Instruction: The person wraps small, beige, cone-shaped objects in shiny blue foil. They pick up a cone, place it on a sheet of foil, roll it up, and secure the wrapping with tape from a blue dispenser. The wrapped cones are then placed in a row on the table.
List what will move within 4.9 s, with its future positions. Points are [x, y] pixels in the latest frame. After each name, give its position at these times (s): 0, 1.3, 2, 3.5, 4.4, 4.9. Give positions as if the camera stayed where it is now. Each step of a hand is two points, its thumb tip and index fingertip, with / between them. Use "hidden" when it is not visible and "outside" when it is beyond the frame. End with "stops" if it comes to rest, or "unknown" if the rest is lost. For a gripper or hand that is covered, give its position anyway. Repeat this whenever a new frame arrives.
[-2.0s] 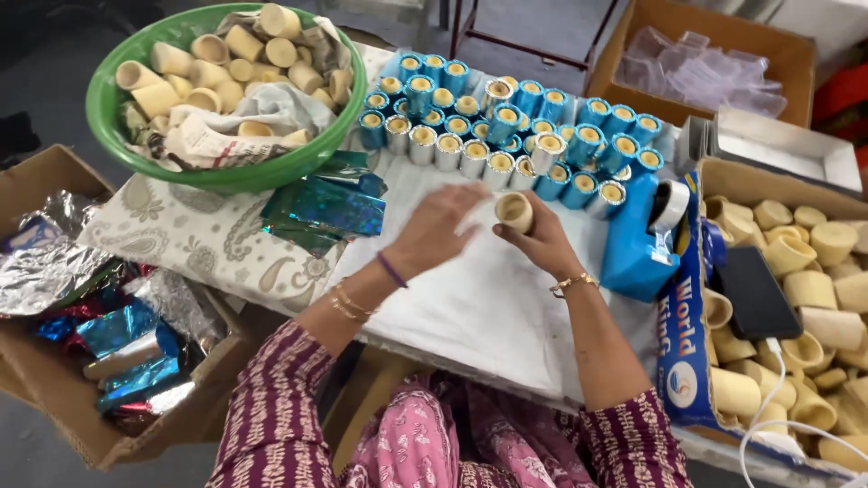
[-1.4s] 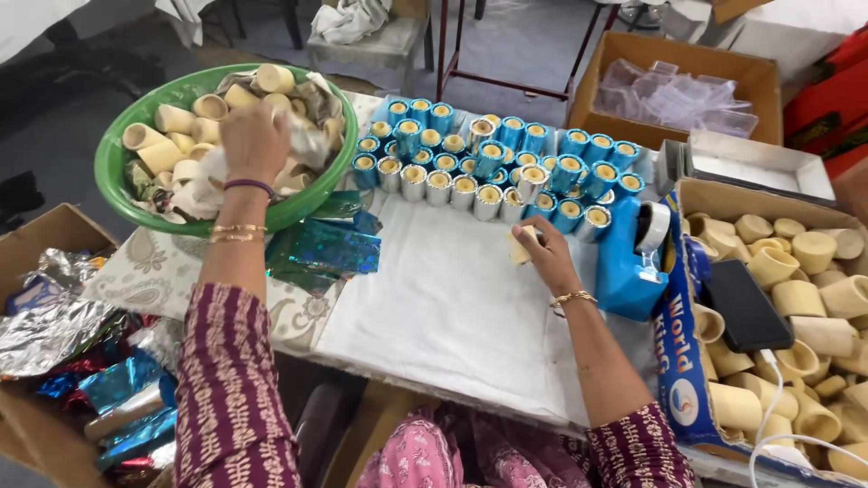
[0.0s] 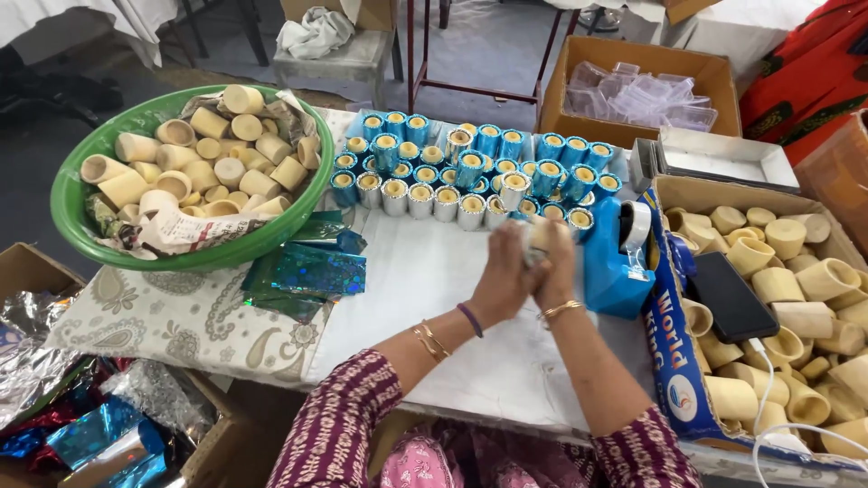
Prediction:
beige cup-shaped cone: [538, 237] [499, 245] [490, 232] [517, 237] [502, 248] [555, 219]
pale grey wiping cloth: [522, 244] [477, 235] [469, 260] [495, 236] [245, 181] [245, 181]
small shiny blue foil sheet with silver back: [315, 270] [315, 270] [315, 270] [315, 270] [315, 259] [473, 247]
left hand: [537, 255]/[517, 222] [482, 198]/[487, 211] [471, 199]/[487, 224] [506, 229]/[506, 230] [346, 215]/[338, 217] [469, 218]/[470, 207]
right hand: [542, 221]/[535, 221] [488, 246]/[511, 227] [491, 253]/[492, 250] [516, 233]/[521, 230] [496, 263]/[517, 237] [568, 213]/[557, 203]

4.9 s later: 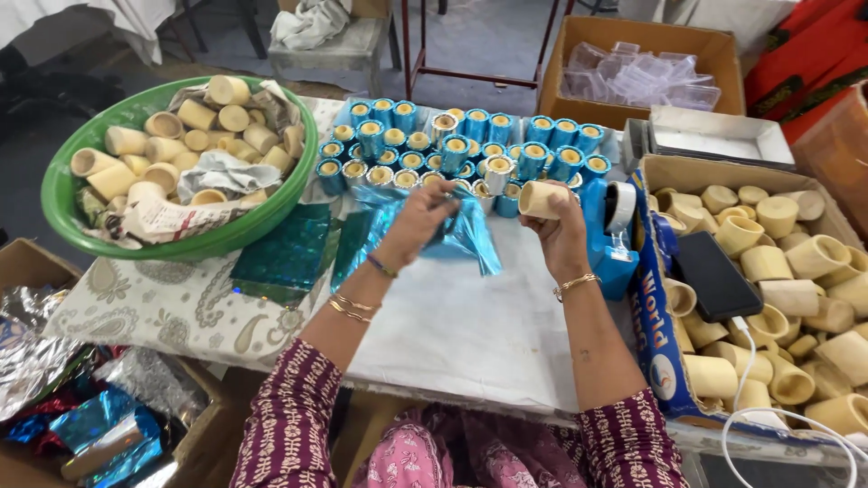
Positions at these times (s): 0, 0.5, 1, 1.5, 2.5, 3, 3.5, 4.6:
beige cup-shaped cone: [542, 201] [498, 251] [505, 260] [504, 245] [509, 250] [534, 227] [505, 255] [496, 253]
small shiny blue foil sheet with silver back: [454, 230] [494, 290] [501, 277] [501, 277] [482, 275] [507, 266] [471, 246] [472, 234]
large shiny blue foil sheet: [366, 240] [388, 249] [381, 246] [323, 244] [270, 259] [274, 268] stops
left hand: [456, 202]/[458, 191] [475, 224]/[479, 210] [405, 246]/[414, 220] [386, 223]/[378, 189] [349, 252]/[347, 233] [487, 311]/[482, 272] [466, 253]/[466, 227] [498, 280]/[499, 247]
right hand: [556, 195]/[546, 184] [502, 259]/[490, 232] [502, 279]/[489, 250] [501, 261]/[494, 229] [494, 265]/[503, 236] [531, 228]/[535, 209] [505, 258]/[503, 234] [522, 289]/[522, 281]

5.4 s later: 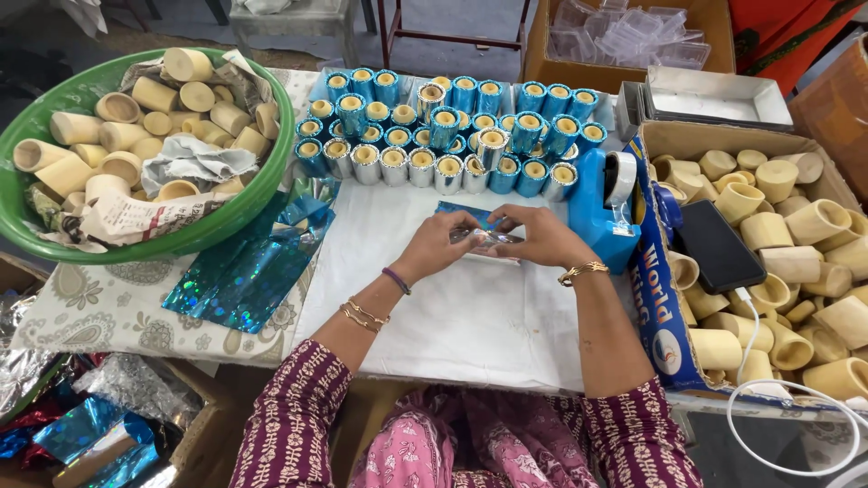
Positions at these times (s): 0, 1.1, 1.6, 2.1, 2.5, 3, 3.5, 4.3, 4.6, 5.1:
beige cup-shaped cone: [481, 237] [480, 251] [481, 248] [482, 249] [476, 253] [477, 255] [479, 258] [472, 235] hidden hidden
small shiny blue foil sheet with silver back: [479, 233] [478, 242] [478, 241] [474, 248] [470, 247] [473, 248] [478, 248] [469, 221] [479, 223] [476, 210]
left hand: [482, 240]/[477, 230] [476, 264]/[468, 254] [475, 260]/[468, 252] [477, 264]/[468, 253] [478, 266]/[467, 254] [475, 274]/[477, 226] [476, 276]/[472, 223] [469, 255]/[468, 194] [467, 240]/[485, 171] [474, 227]/[466, 149]
right hand: [494, 253]/[493, 220] [643, 205]/[651, 202] [628, 245]/[649, 217] [502, 246]/[496, 240] [484, 257]/[483, 250] [479, 255]/[489, 231] [484, 229]/[488, 218] [485, 229]/[487, 211] [494, 229]/[486, 207] [489, 243]/[491, 192]

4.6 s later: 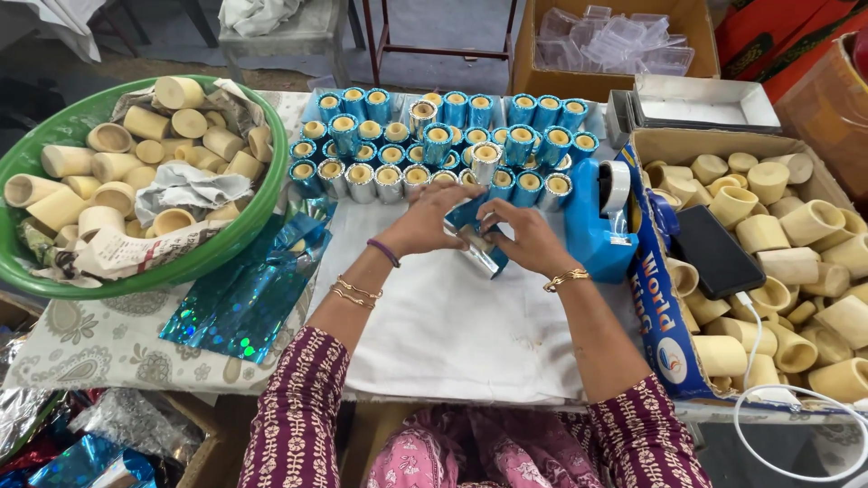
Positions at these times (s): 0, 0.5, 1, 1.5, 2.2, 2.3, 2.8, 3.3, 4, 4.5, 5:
small shiny blue foil sheet with silver back: [476, 233] [473, 220] [475, 241] [482, 240] [491, 237] [484, 229] [495, 231] [495, 230] [492, 229] stops
left hand: [464, 250]/[479, 181] [471, 237]/[460, 160] [441, 237]/[448, 218] [471, 245]/[472, 240] [476, 246]/[477, 241] [472, 242]/[473, 240] stops
right hand: [491, 238]/[482, 217] [486, 253]/[486, 202] [491, 257]/[485, 196] [494, 248]/[481, 201] [495, 239]/[485, 230] [494, 234]/[490, 226] [631, 228]/[635, 231] [630, 228]/[643, 212] [628, 259]/[657, 225] [500, 226]/[515, 215] [486, 224]/[511, 203]

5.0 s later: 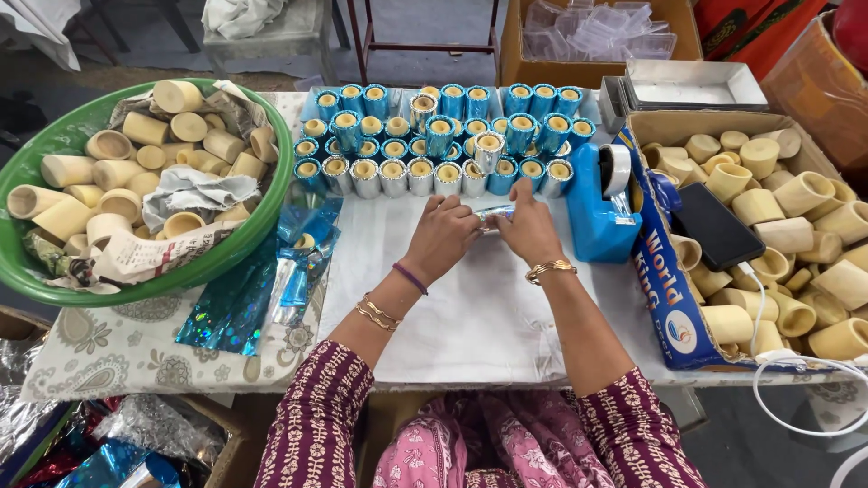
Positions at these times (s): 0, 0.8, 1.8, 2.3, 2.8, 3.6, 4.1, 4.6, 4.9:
small shiny blue foil sheet with silver back: [492, 217] [490, 221] [482, 209] [467, 207] [462, 216] [458, 208] [467, 200] [477, 197] [475, 199]
left hand: [478, 231]/[475, 230] [479, 235]/[476, 229] [484, 226]/[468, 180] [455, 203]/[460, 201] [463, 211]/[461, 186] [462, 215]/[468, 186] [460, 215]/[474, 182] [470, 218]/[481, 184] [472, 226]/[482, 186]
right hand: [492, 216]/[515, 194] [489, 206]/[517, 205] [470, 230]/[482, 189] [464, 231]/[469, 210] [466, 237]/[466, 215] [471, 226]/[483, 180] [472, 226]/[484, 167] [479, 220]/[477, 177] [482, 215]/[482, 170]

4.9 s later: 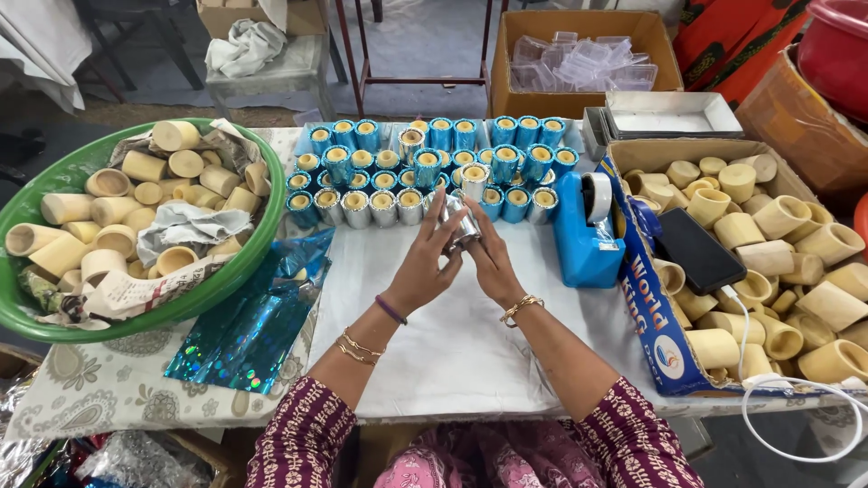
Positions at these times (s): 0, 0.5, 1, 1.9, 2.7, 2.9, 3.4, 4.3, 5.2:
small shiny blue foil sheet with silver back: [460, 225] [462, 228] [463, 239] [462, 240] [464, 246] [462, 246] [457, 245] [460, 254] [464, 250]
left hand: [457, 251]/[466, 212] [456, 258]/[449, 206] [462, 253]/[459, 233] [461, 246]/[455, 241] [459, 240]/[462, 233] [454, 245]/[461, 235] [453, 244]/[453, 236] [463, 253]/[458, 253] [456, 263]/[462, 255]
right hand: [467, 241]/[466, 197] [457, 257]/[459, 225] [456, 267]/[471, 224] [471, 239]/[478, 232] [466, 245]/[467, 230] [465, 245]/[464, 238] [460, 250]/[459, 238] [504, 234]/[499, 218] [622, 232]/[624, 229]

